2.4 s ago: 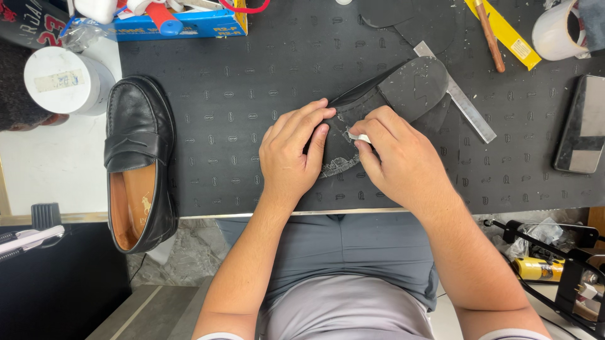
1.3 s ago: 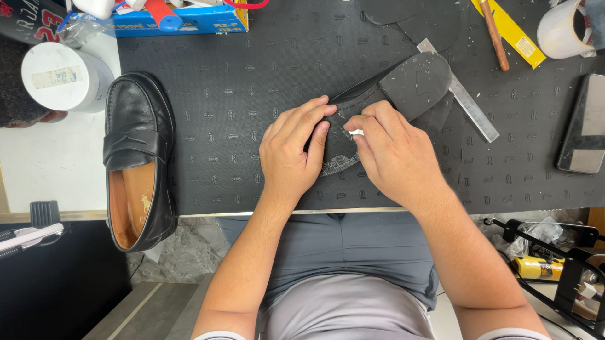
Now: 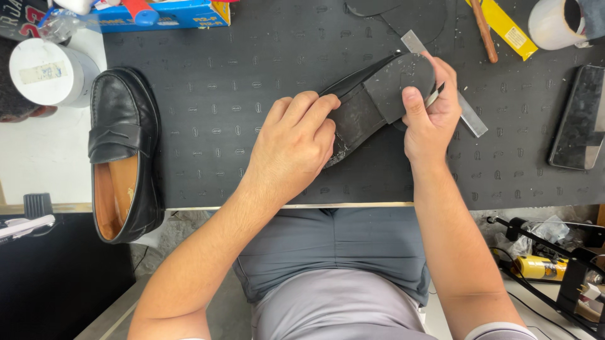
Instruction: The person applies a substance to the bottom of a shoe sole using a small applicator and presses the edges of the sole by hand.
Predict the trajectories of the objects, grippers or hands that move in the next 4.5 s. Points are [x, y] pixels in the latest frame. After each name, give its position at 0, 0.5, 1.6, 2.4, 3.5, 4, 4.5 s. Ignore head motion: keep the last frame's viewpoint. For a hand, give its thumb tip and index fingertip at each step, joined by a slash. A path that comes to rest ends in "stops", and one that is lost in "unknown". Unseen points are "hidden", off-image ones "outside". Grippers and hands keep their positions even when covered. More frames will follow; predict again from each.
black loafer with worn sole: [352, 115] [358, 112] [349, 112] [349, 115] [366, 107] stops
left hand: [326, 134]/[323, 131] [334, 123]/[329, 118] [329, 134]/[349, 123] [326, 90]/[327, 83] [342, 145]/[337, 114] [360, 76]/[341, 25] [368, 74]/[353, 24]
right hand: [409, 88]/[421, 63] [407, 96]/[429, 54] [404, 95]/[429, 55] [402, 94]/[429, 51] [383, 125]/[406, 105] [373, 128]/[404, 107] [387, 139]/[391, 132]

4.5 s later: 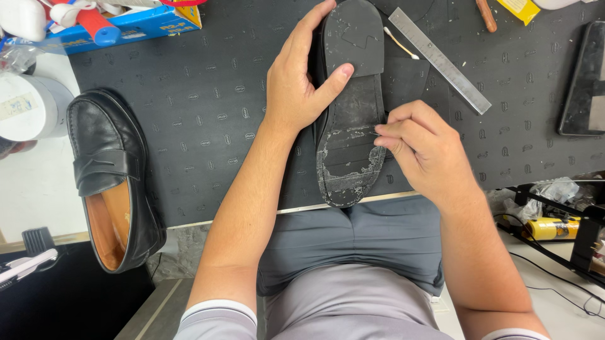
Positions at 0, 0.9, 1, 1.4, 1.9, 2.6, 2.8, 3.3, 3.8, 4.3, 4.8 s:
small white applicator: hidden [385, 135] [384, 135] hidden hidden hidden hidden [390, 125] [394, 126] [398, 127] [364, 142]
left hand: [352, 67]/[327, 10] [351, 68]/[324, 16] [351, 69]/[323, 16] [350, 69]/[324, 16] [351, 69]/[323, 14] [351, 70]/[326, 15] [350, 72]/[325, 17] [341, 73]/[314, 23] [341, 146]/[342, 137] [343, 166]/[314, 117] [338, 148]/[321, 118]
right hand: [380, 137]/[384, 129] [367, 134]/[372, 129] [365, 134]/[372, 131] [365, 135]/[372, 133] [363, 136]/[370, 133] [360, 136]/[373, 135] [360, 137]/[375, 138] [378, 129]/[388, 111] [365, 133]/[372, 104] [383, 125]/[400, 115] [352, 149]/[351, 138]

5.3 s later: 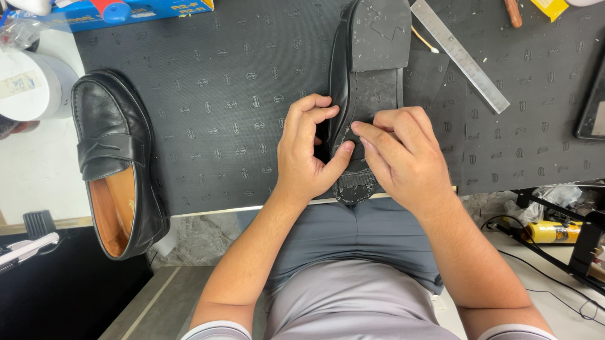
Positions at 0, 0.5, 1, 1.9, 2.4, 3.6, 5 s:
black loafer with worn sole: [371, 96] [369, 97] [368, 96] [368, 97] [365, 98] [376, 96] [338, 77]
small white applicator: [379, 133] [380, 132] [381, 130] [382, 131] [374, 131] [394, 135] [376, 117]
left hand: [351, 141]/[334, 109] [349, 142]/[334, 108] [350, 141]/[332, 108] [347, 144]/[330, 110] [350, 146]/[335, 116] [382, 62]/outside [264, 62]/[244, 50]
right hand: [365, 138]/[358, 125] [364, 138]/[354, 124] [371, 126]/[365, 115] [373, 131]/[386, 127] [363, 125]/[376, 127] [380, 138]/[385, 131] [364, 122]/[365, 113]

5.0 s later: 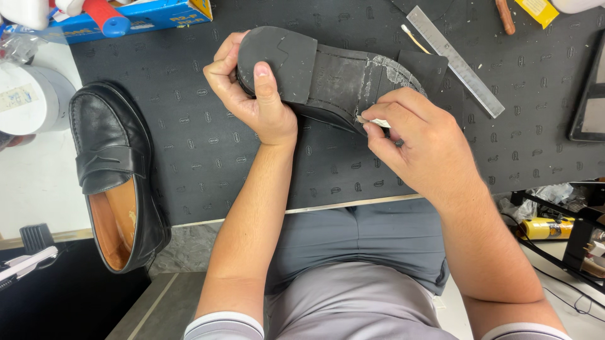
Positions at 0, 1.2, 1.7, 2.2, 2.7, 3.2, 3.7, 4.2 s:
small white applicator: [377, 122] [374, 120] [382, 117] [394, 127] [378, 125] [372, 120] [380, 127] [375, 124]
right hand: [365, 127]/[367, 118] [364, 125]/[366, 114] [370, 115]/[372, 105] [376, 125]/[378, 114] [368, 128]/[367, 116] [366, 126]/[363, 112] [366, 128]/[367, 118] [365, 125]/[366, 111]

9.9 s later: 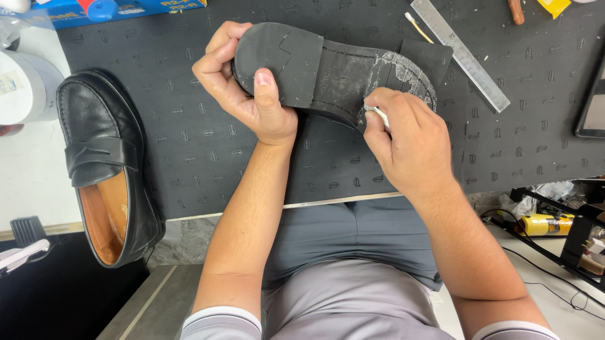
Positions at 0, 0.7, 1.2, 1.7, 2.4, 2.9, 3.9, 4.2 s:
small white applicator: [379, 113] [395, 81] [392, 74] [393, 70] [395, 64] [394, 71] stops
left hand: [266, 74]/[236, 47] [255, 56]/[269, 16] stops
right hand: [371, 115]/[374, 103] [385, 85]/[390, 74] [382, 79]/[385, 71] [380, 76]/[377, 72] [383, 65]/[384, 60] [383, 76]/[387, 68] [380, 74]/[382, 69] [381, 72]/[382, 68]

